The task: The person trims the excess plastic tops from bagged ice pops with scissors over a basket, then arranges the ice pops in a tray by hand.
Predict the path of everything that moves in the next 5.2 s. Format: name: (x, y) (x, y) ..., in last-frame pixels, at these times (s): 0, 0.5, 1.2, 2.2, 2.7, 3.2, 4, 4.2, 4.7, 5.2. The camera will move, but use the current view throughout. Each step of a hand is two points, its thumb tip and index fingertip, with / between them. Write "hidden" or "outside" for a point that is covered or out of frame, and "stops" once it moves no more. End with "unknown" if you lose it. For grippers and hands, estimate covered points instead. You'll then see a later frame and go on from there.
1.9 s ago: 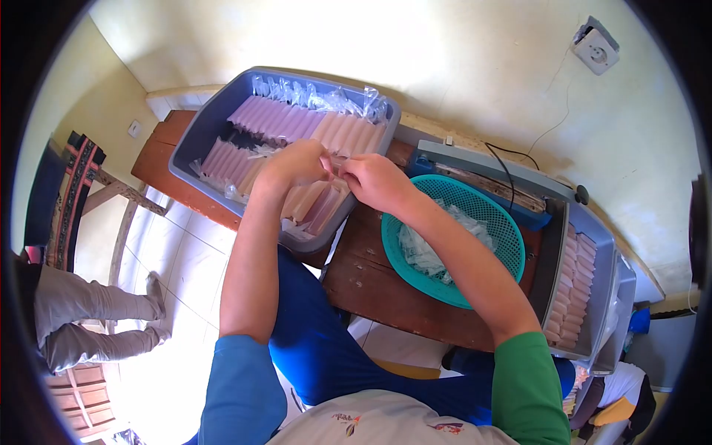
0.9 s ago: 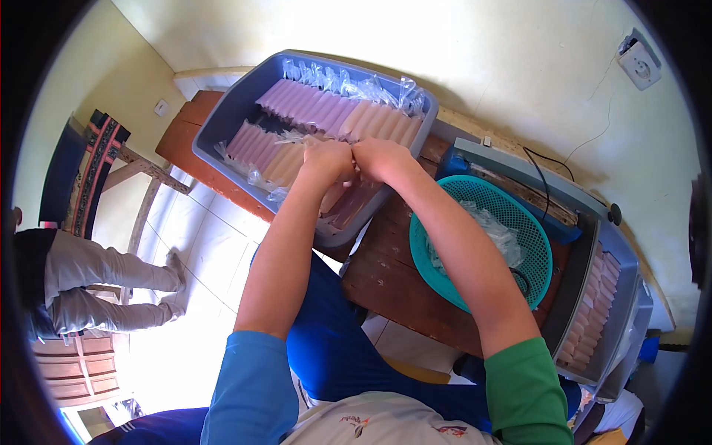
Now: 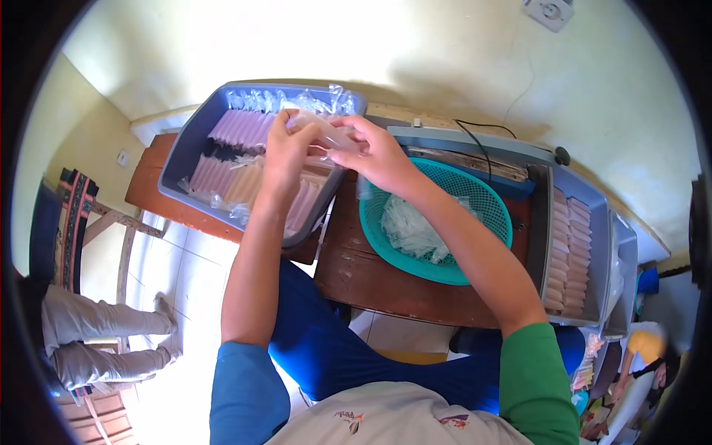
pale brown bagged ice pop: (326, 133) (467, 238) (480, 239) (432, 235) (427, 217) (427, 207) (432, 215) stops
black-handled scissors: (474, 249) (474, 249) (474, 249) (472, 244) (492, 246) (485, 246) stops
left hand: (319, 127)/(312, 114) (458, 245)/(457, 224) (469, 244)/(470, 242) (448, 203)/(455, 214) (438, 193)/(445, 191) (443, 200)/(440, 191) (447, 218)/(449, 206) stops
right hand: (336, 153)/(332, 128) (475, 248)/(473, 228) (487, 242)/(487, 219) (480, 259)/(476, 229) (492, 268)/(490, 247) (482, 265)/(478, 253) (479, 262)/(474, 254) stops

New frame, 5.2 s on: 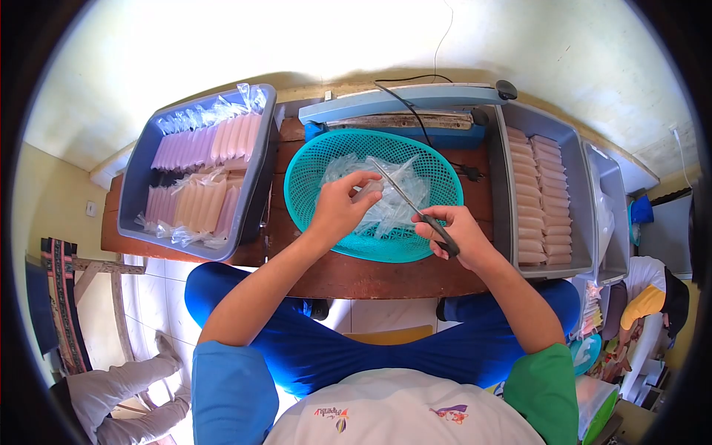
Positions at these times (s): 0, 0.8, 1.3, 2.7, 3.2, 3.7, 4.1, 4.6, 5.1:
left hand: (378, 195)/(378, 179) (372, 190)/(362, 179) (373, 190)/(363, 176) (374, 194)/(367, 178) (375, 194)/(368, 178) (376, 195)/(369, 180) (376, 194)/(368, 179) (375, 194)/(378, 176) (376, 196)/(379, 179)
right hand: (414, 228)/(414, 224) (423, 220)/(423, 214) (411, 232)/(411, 228) (414, 228)/(413, 232) (413, 229)/(411, 234) (412, 231)/(413, 235) (411, 221)/(415, 237) stops

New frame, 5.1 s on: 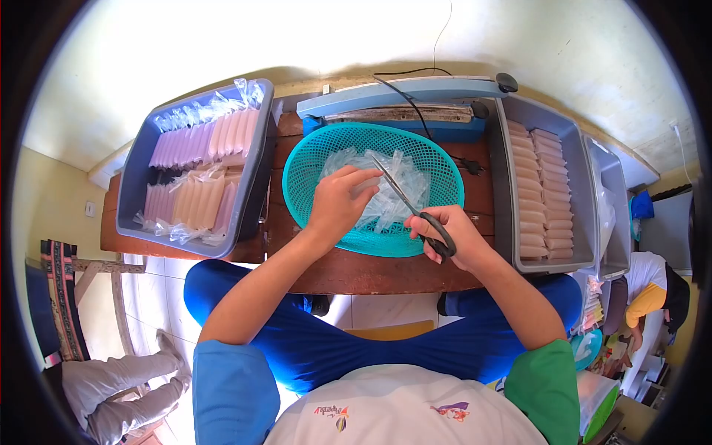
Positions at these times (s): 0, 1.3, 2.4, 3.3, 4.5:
pale brown bagged ice pop: (358, 188) (361, 186) (505, 180) (536, 117) (521, 130)
black-handled scissors: (416, 214) (399, 207) (420, 207) stops
left hand: (375, 190)/(379, 173) (373, 176)/(370, 160) (532, 173)/(524, 164) (536, 133)/(531, 113) (507, 128)/(509, 124)
right hand: (410, 218)/(417, 235) (401, 213)/(406, 200) (531, 154)/(528, 162) (543, 133)/(534, 128) (528, 141)/(528, 125)

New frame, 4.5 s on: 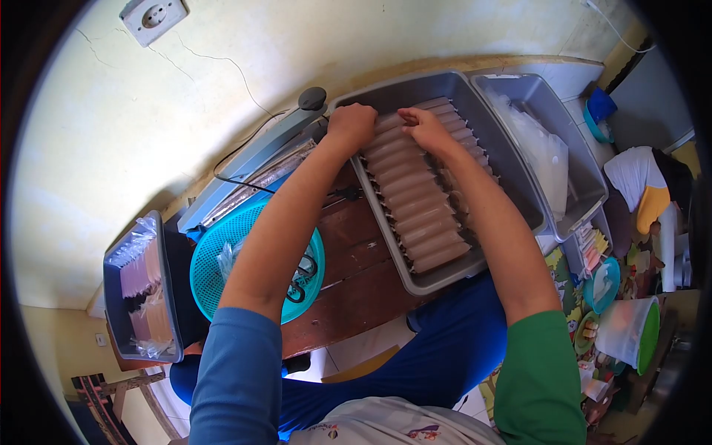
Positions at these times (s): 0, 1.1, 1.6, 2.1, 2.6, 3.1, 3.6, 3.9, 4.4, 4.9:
left hand: (366, 132)/(370, 124) (369, 128)/(372, 121) (366, 164)/(365, 150) (250, 276)/(249, 265) (180, 339)/(178, 330) (148, 327)/(147, 324) (166, 330)/(161, 325) (169, 335)/(166, 328) (161, 329)/(154, 321) (138, 332)/(140, 325)
right hand: (401, 128)/(397, 109) (409, 131)/(400, 125) (397, 142)/(392, 137) (322, 207)/(319, 201) (220, 311)/(214, 305) (161, 316)/(157, 316) (173, 308)/(171, 315) (172, 315)/(169, 318) (171, 311)/(168, 311) (154, 330)/(143, 323)

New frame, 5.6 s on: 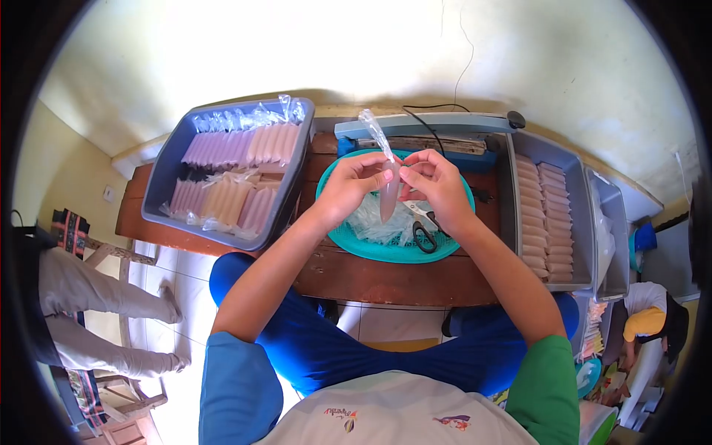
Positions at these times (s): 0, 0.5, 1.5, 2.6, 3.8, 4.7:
pale brown bagged ice pop: (389, 190) (396, 201) (384, 204) (389, 208) (389, 211) (362, 219)
left hand: (392, 174)/(399, 164) (393, 188)/(404, 197) (386, 188)/(392, 201) (395, 208)/(387, 224) (394, 213)/(386, 225) (372, 176)/(390, 197)
right hand: (403, 171)/(399, 163) (395, 190)/(389, 181) (384, 191)/(379, 186) (393, 180)/(393, 180) (401, 170)/(401, 181) (428, 226)/(424, 213)

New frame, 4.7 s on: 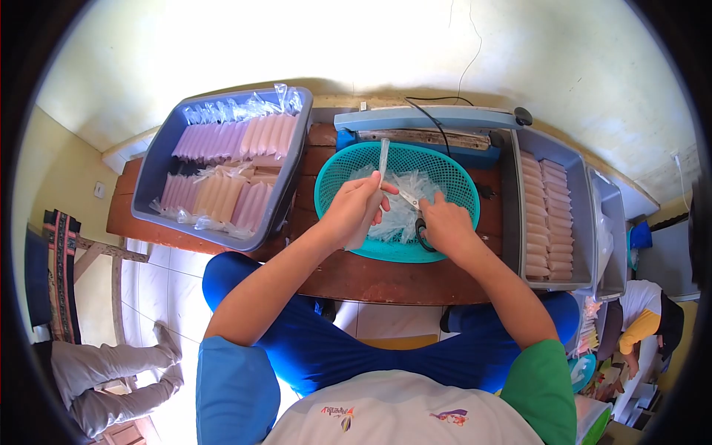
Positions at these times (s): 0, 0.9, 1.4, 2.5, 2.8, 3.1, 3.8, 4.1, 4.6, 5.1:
black-handled scissors: (422, 219) (452, 220) (442, 226) stops
pale brown bagged ice pop: (366, 217) (367, 209) (369, 207) (381, 204) stops
left hand: (377, 172)/(395, 194) (385, 185)/(391, 178) (388, 194)/(384, 179) (399, 212)/(397, 191) (399, 213)/(399, 193) (401, 212)/(400, 195) (403, 203)/(403, 189) (403, 204)/(404, 190) (403, 203)/(403, 191) (400, 201)/(399, 189)
right hand: (432, 223)/(428, 210) (446, 240)/(442, 228) (437, 252)/(434, 238) (431, 241)/(423, 233) stops

